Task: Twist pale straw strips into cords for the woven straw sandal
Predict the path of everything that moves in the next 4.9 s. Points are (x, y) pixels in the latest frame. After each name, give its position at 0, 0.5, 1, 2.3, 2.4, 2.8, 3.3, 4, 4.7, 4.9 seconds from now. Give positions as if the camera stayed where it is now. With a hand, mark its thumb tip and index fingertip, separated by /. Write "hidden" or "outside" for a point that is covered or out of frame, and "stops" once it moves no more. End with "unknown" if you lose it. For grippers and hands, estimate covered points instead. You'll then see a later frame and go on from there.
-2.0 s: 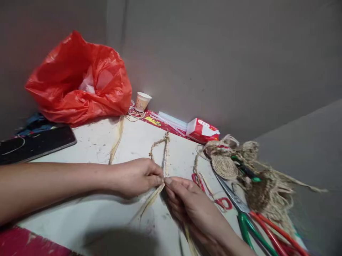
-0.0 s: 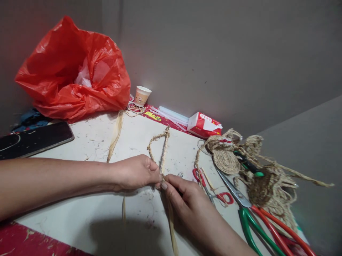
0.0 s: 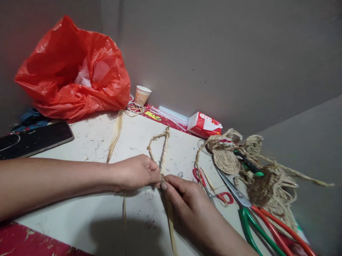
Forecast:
braided straw cord: (162, 162) (163, 163) (165, 162) (161, 163) (161, 163) (164, 152) (165, 161) stops
left hand: (163, 180)/(157, 187) (165, 181)/(160, 189) (169, 178)/(161, 187) (151, 192)/(153, 193) (149, 197)/(155, 197) (163, 169)/(165, 173) (164, 175)/(164, 193) (164, 182)/(156, 188) (165, 182)/(159, 189) (170, 184)/(162, 192)
right hand: (162, 184)/(166, 199) (156, 192)/(163, 209) (176, 195)/(190, 223) (158, 177)/(172, 199) (157, 178)/(164, 198) (163, 176)/(166, 192) (163, 179)/(168, 197) (164, 184)/(173, 203) unknown

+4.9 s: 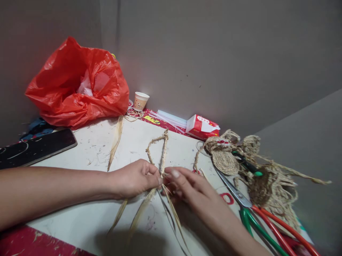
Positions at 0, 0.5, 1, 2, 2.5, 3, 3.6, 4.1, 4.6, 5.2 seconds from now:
braided straw cord: (162, 165) (164, 162) (172, 163) (177, 167) (191, 161) (186, 161) (189, 159) (188, 159) (185, 157) (183, 161)
pale straw strip: (116, 144) (116, 144) (114, 143) (127, 199) (144, 226) (136, 228) (134, 226) (131, 233) (131, 233) (126, 210)
left hand: (168, 184)/(161, 193) (169, 185)/(161, 192) (123, 125)/(114, 130) (142, 164)/(133, 160) (154, 185)/(145, 178) (155, 187)/(144, 185) (152, 183)/(142, 183) (158, 186)/(148, 184) (158, 182)/(148, 177) (19, 114)/(11, 106)
right hand: (170, 170)/(171, 187) (159, 176)/(166, 193) (166, 174)/(179, 189) (167, 182)/(180, 191) (181, 171)/(186, 186) (176, 171)/(181, 186) (178, 168)/(184, 186) (172, 171)/(176, 186) (166, 168)/(177, 187) (168, 171)/(173, 185)

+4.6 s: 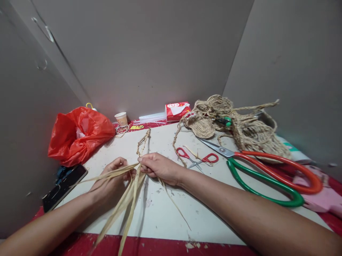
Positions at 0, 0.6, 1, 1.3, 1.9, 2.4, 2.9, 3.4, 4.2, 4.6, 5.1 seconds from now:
braided straw cord: (146, 147) (143, 150) (143, 150) (144, 149) (142, 151) (140, 153) (140, 153) (140, 152) (140, 153) stops
pale straw strip: (121, 205) (112, 192) (130, 210) (132, 207) (120, 181) (122, 207) (123, 210) (107, 183) (98, 163) stops
left hand: (132, 170)/(129, 171) (51, 163)/(48, 162) (131, 174)/(126, 177) (138, 178)/(134, 181) (83, 154)/(81, 158) (30, 121)/(30, 121) (126, 172)/(123, 171) (112, 180)/(116, 178) (125, 161)/(125, 167) (137, 168)/(133, 171) (136, 165)/(137, 165)

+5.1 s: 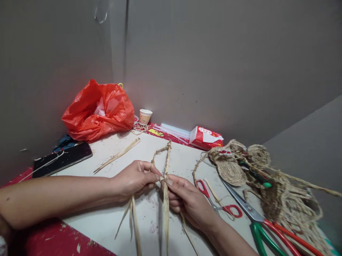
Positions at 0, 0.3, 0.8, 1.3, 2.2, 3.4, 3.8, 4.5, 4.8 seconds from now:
braided straw cord: (167, 166) (164, 166) (163, 168) (162, 169) (162, 172) (163, 172) (163, 172) (163, 172) (161, 175)
left hand: (162, 179)/(161, 179) (165, 179)/(159, 181) (163, 181)/(159, 181) (157, 193)/(160, 188) (157, 189)/(158, 196) (172, 189)/(157, 195) (162, 191)/(157, 196) (163, 191)/(157, 195) (165, 191)/(160, 198)
right hand: (165, 178)/(171, 190) (161, 181)/(166, 195) (162, 181)/(171, 198) (156, 183)/(162, 205) (155, 187)/(159, 203) (161, 194)/(156, 200) (162, 194)/(161, 206) (162, 199)/(160, 208) unknown

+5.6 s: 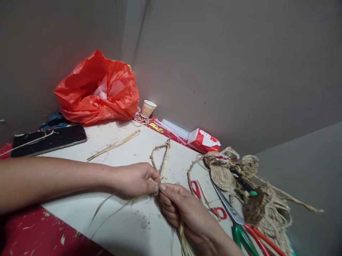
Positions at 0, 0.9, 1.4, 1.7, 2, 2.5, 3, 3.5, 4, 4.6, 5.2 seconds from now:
left hand: (159, 191)/(153, 194) (160, 176)/(160, 179) (153, 184)/(152, 195) (157, 188)/(152, 196) (153, 188)/(147, 191) (162, 190)/(156, 194) (164, 190)/(157, 197) (169, 193)/(160, 205) (155, 189)/(153, 202) (159, 187)/(166, 176) (160, 191)/(156, 196)
right hand: (160, 183)/(170, 204) (161, 182)/(162, 199) (157, 186)/(158, 202) (155, 189)/(154, 203) (163, 190)/(170, 208) (154, 201)/(151, 208) (179, 197)/(180, 223) (159, 183)/(163, 209) (159, 182)/(164, 205) (160, 182)/(162, 200) (155, 191)/(160, 205)

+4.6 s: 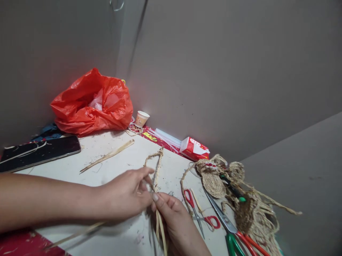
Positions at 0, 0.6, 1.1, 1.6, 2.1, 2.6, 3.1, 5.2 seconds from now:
braided straw cord: (157, 176) (156, 178) (155, 178) (149, 181) (143, 175) (145, 172) (147, 175) (151, 171)
pale straw strip: (108, 156) (108, 156) (108, 156) (108, 156) (111, 156) (143, 196) (98, 241) (154, 231)
left hand: (152, 196)/(158, 185) (154, 201)/(149, 207) (154, 198)/(147, 199) (144, 202)/(143, 204) (137, 204)/(136, 205) (142, 201)/(138, 204) (149, 196)/(145, 202) (150, 185)/(143, 191)
right hand: (152, 191)/(156, 210) (149, 201)/(154, 216) (156, 201)/(160, 220) (170, 178)/(169, 173) (128, 140)/(131, 139) (169, 146)/(174, 149) (139, 204)/(147, 209) unknown

